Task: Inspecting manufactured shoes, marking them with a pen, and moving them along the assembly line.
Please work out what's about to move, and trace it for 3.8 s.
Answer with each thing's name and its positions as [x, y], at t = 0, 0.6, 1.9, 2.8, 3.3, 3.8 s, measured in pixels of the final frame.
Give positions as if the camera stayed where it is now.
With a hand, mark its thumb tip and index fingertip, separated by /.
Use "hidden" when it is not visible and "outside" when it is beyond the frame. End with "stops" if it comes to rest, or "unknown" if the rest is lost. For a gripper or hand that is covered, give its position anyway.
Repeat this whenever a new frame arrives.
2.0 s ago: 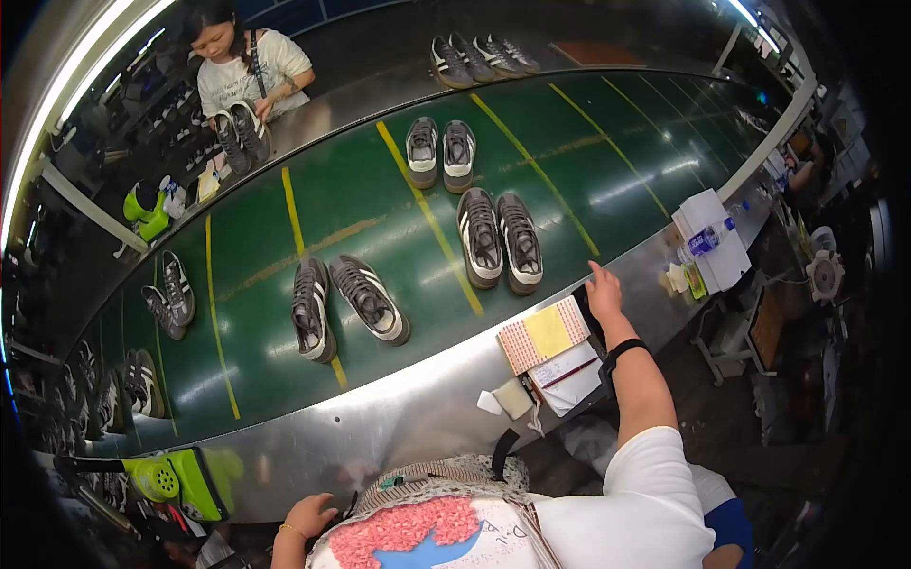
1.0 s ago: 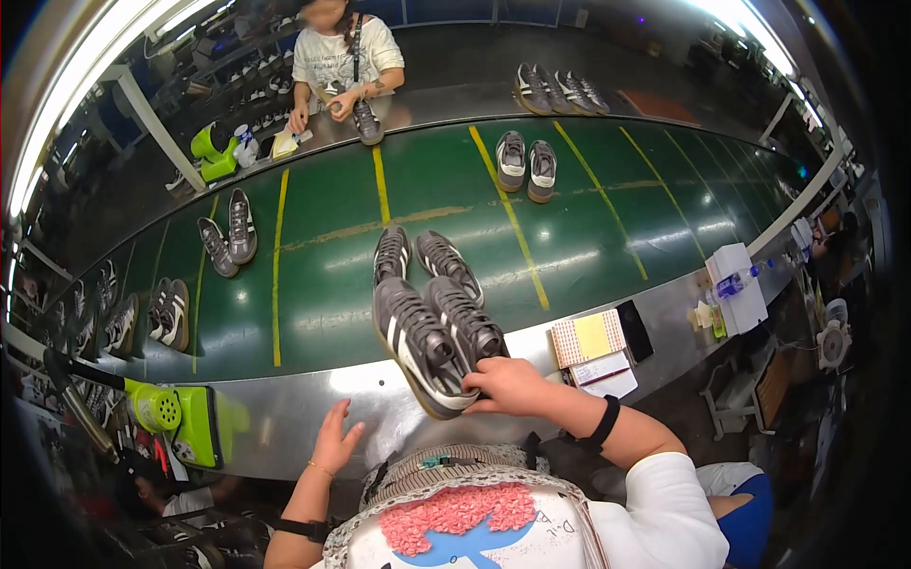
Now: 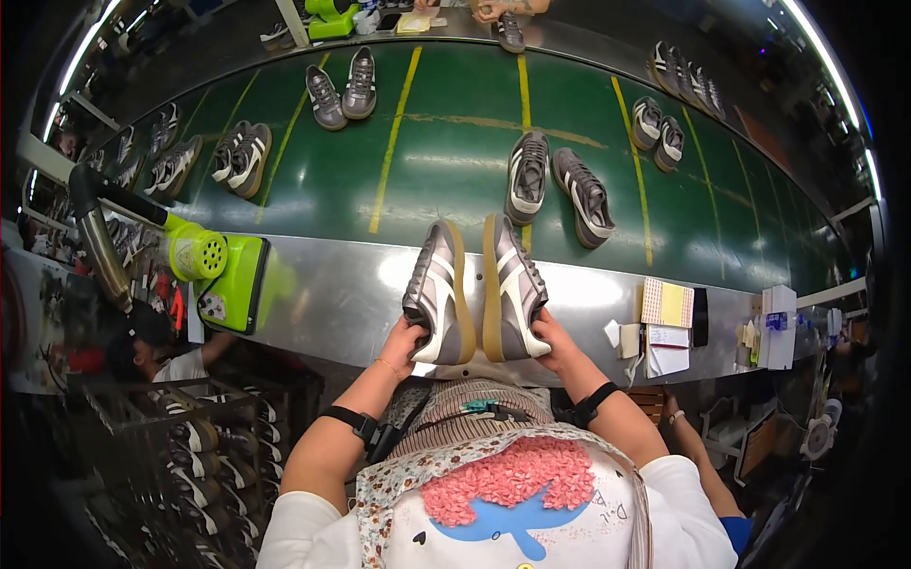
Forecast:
grey sneaker with white stripes: [438, 292] [440, 282] [432, 281] [452, 274] [438, 279] [431, 282]
grey sneaker with white stripes: [511, 289] [509, 286] [501, 294] [506, 300] [497, 302] [518, 327]
left hand: [425, 333]/[430, 310] [428, 307]/[446, 303] [413, 285]/[420, 279] [432, 264]/[460, 274] [409, 265]/[439, 282] [498, 372]/[534, 307]
right hand: [527, 330]/[522, 300] [512, 327]/[511, 296] [515, 314]/[519, 301] [531, 315]/[503, 294] [526, 320]/[497, 298] [537, 333]/[520, 349]

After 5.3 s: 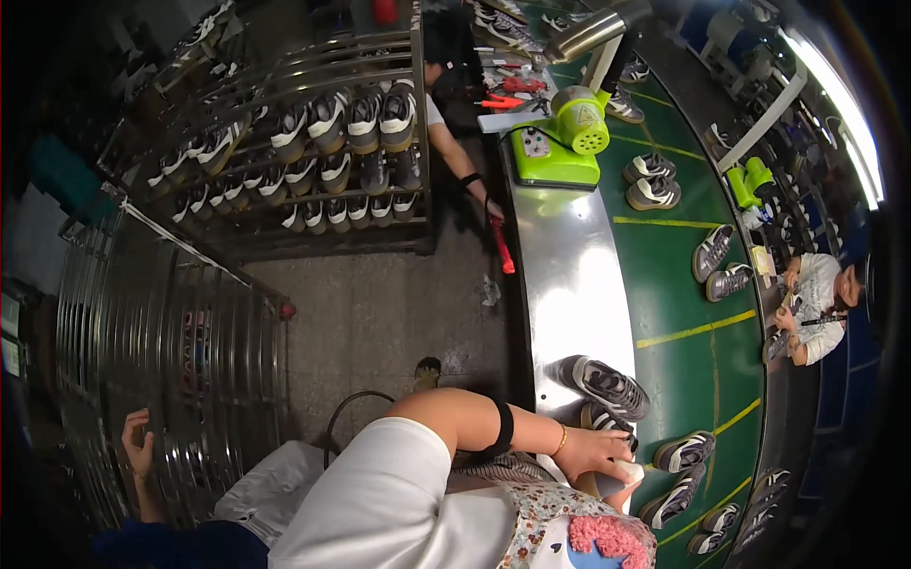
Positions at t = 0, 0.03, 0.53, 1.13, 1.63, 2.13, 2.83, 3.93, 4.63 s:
grey sneaker with white stripes: [609, 434] [606, 433] [620, 468] [612, 466] stops
left hand: [571, 492]/[623, 486] [566, 491]/[617, 492] [560, 505]/[569, 509] [500, 275]/[490, 242] [444, 288]/[432, 280] [466, 234]/[452, 240] [469, 252]/[467, 246] [463, 304]/[461, 308] [548, 359]/[566, 356]
right hand: [625, 462]/[631, 453] [625, 462]/[631, 454] [623, 477]/[626, 477] [617, 465]/[647, 454] [584, 419]/[619, 390] [514, 351]/[538, 322] [505, 375]/[514, 361] [526, 411]/[538, 400] [618, 534]/[628, 531]

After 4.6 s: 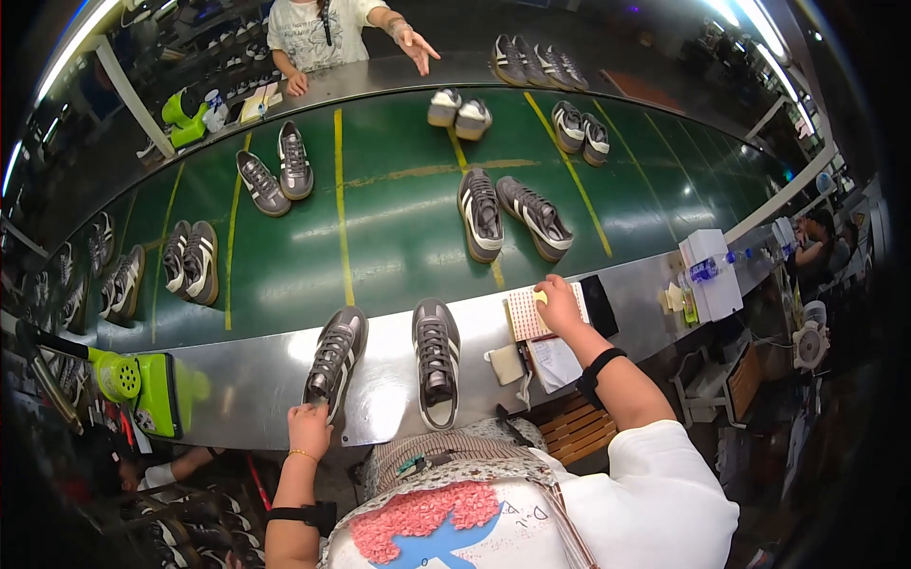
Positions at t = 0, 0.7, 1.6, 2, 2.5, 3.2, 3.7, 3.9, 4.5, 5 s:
grey sneaker with white stripes: [436, 361] [436, 361] [436, 356] [427, 385] [347, 456] [328, 485] [345, 477] [359, 484] [372, 497] [365, 497]
grey sneaker with white stripes: [480, 215] [486, 212] [636, 279] [623, 286] stops
grey sneaker with white stripes: [535, 216] [523, 208] [665, 296] [640, 324] stops
small white pad: hidden hidden hidden [433, 342] [433, 342] [395, 335] [377, 474] [389, 487] [382, 528] [379, 528]
left hand: [331, 428]/[326, 410] [424, 426]/[436, 415] [425, 426]/[434, 412] [414, 399]/[404, 363] [288, 444]/[306, 419] [265, 452]/[306, 456] [284, 435]/[326, 447] [302, 433]/[343, 451] [337, 434]/[366, 466] [328, 432]/[360, 462]
right hand: [541, 304]/[539, 291] [502, 262]/[499, 239] [622, 316]/[631, 296] [497, 382]/[486, 352] [501, 362]/[498, 333] [393, 347]/[387, 338] [392, 487]/[358, 467] [407, 490]/[373, 483] [413, 518]/[390, 523] [412, 517]/[382, 519]

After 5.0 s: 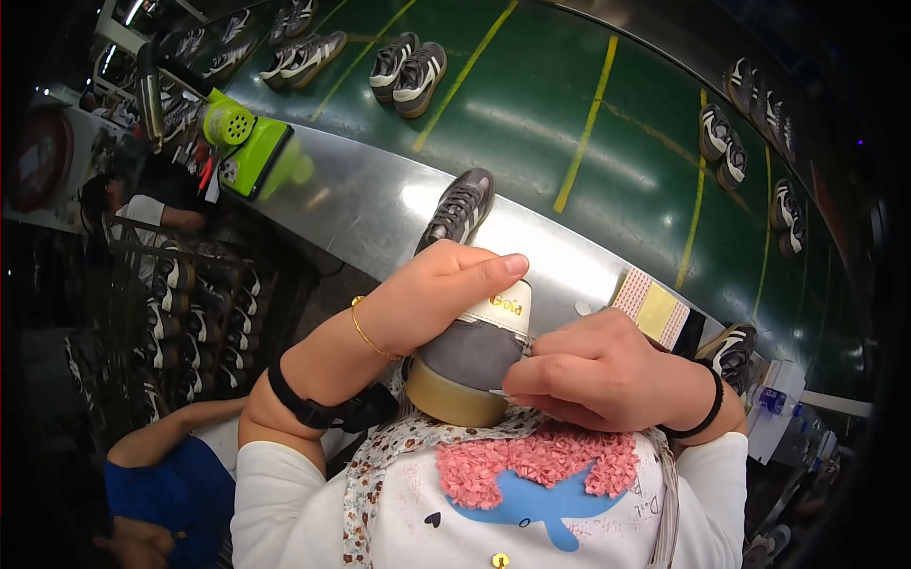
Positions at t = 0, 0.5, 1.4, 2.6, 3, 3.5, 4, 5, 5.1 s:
grey sneaker with white stripes: [458, 209] [458, 209] [458, 209] [458, 209] [431, 221] [448, 228] [677, 169] stops
grey sneaker with white stripes: [471, 353] [455, 341] [428, 322] [493, 228] [481, 228] [496, 215] [706, 184] stops
grey sneaker with white stripes: [729, 349] [729, 349] [729, 349] [729, 349] [729, 349] [729, 349] [729, 349] [483, 187] [406, 176]
grey sneaker with white stripes: [732, 383] [732, 383] [732, 383] [732, 383] [732, 383] [732, 383] [732, 383] [538, 219] [456, 203]
small white pad: [500, 393] [468, 374] [409, 335] [553, 283] [544, 276] [531, 268] stops
left hand: [524, 256]/[521, 310] [514, 250]/[506, 301] [481, 222]/[475, 275] [476, 294]/[471, 281] [398, 250]/[391, 225] [410, 253]/[416, 245] [413, 235]/[418, 235] [395, 186]/[402, 185] [381, 164]/[387, 160]
right hand: [536, 401]/[522, 383] [487, 386]/[476, 370] [445, 353]/[439, 334] [557, 286]/[561, 269] [527, 287]/[523, 265] [464, 295]/[472, 268] [712, 297]/[734, 277] [456, 273]/[478, 263] [394, 253]/[410, 240]

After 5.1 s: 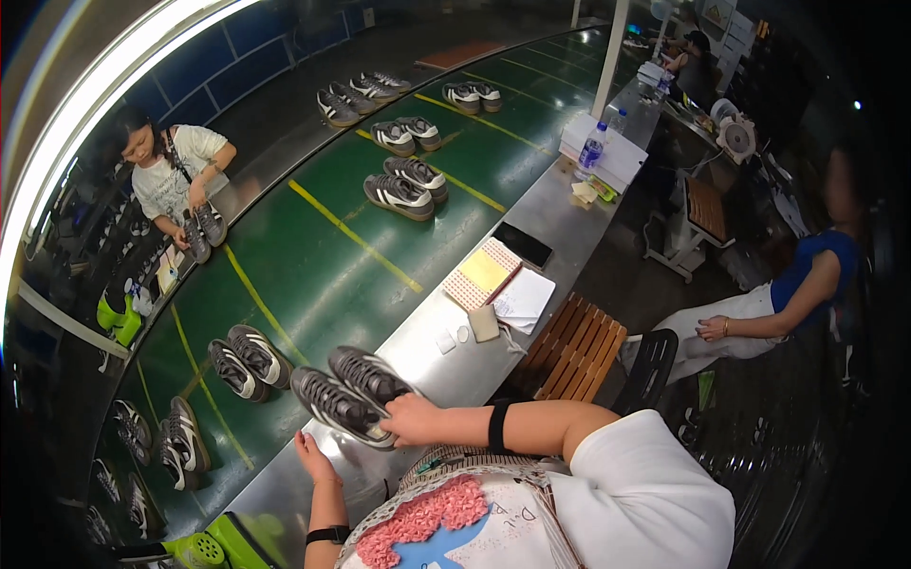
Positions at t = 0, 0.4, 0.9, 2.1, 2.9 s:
grey sneaker with white stripes: [342, 407] [332, 447] [340, 454] stops
grey sneaker with white stripes: [374, 381] [369, 409] stops
wooden slat chair with black backrest: [574, 356] [574, 356] [558, 359] [532, 421] [508, 473]
left hand: [312, 435]/[309, 430] [307, 457]/[312, 452] [350, 520]/[344, 512] [319, 523]/[319, 519] [348, 568]/[345, 561]
right hand: [400, 445]/[393, 429] [479, 431]/[478, 421] [610, 435]/[630, 432] [515, 512]/[517, 516] [547, 564]/[567, 560]

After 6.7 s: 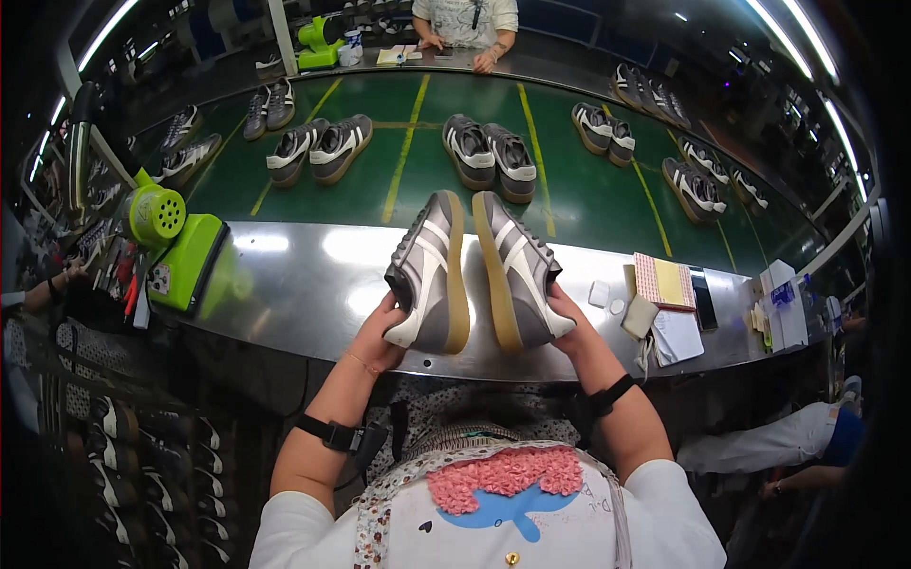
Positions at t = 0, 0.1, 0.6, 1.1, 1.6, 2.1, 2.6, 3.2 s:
grey sneaker with white stripes: [430, 273] [446, 280] [457, 285] [373, 274] stops
grey sneaker with white stripes: [517, 273] [526, 281] [544, 290] [532, 289] [477, 302] [468, 302] [458, 303] [482, 254]
beige rubber block: [639, 316] [639, 316] [639, 316] [639, 316] [628, 316] [578, 314] [554, 319] [554, 319]
black thread snips: hidden hidden hidden hidden hidden hidden [608, 325] [589, 292]
left hand: [412, 311]/[415, 279] [432, 328]/[440, 292] [450, 347]/[458, 309] [497, 344]/[485, 282] [467, 331]/[452, 290] [455, 331]/[445, 289] [442, 330]/[433, 290] [448, 321]/[442, 251]
right hand: [534, 304]/[527, 272] [543, 300]/[525, 287] [547, 322]/[525, 307] [539, 322]/[510, 310] [618, 329]/[643, 308] [604, 309]/[616, 293] [613, 337]/[613, 339] [584, 316]/[588, 282]

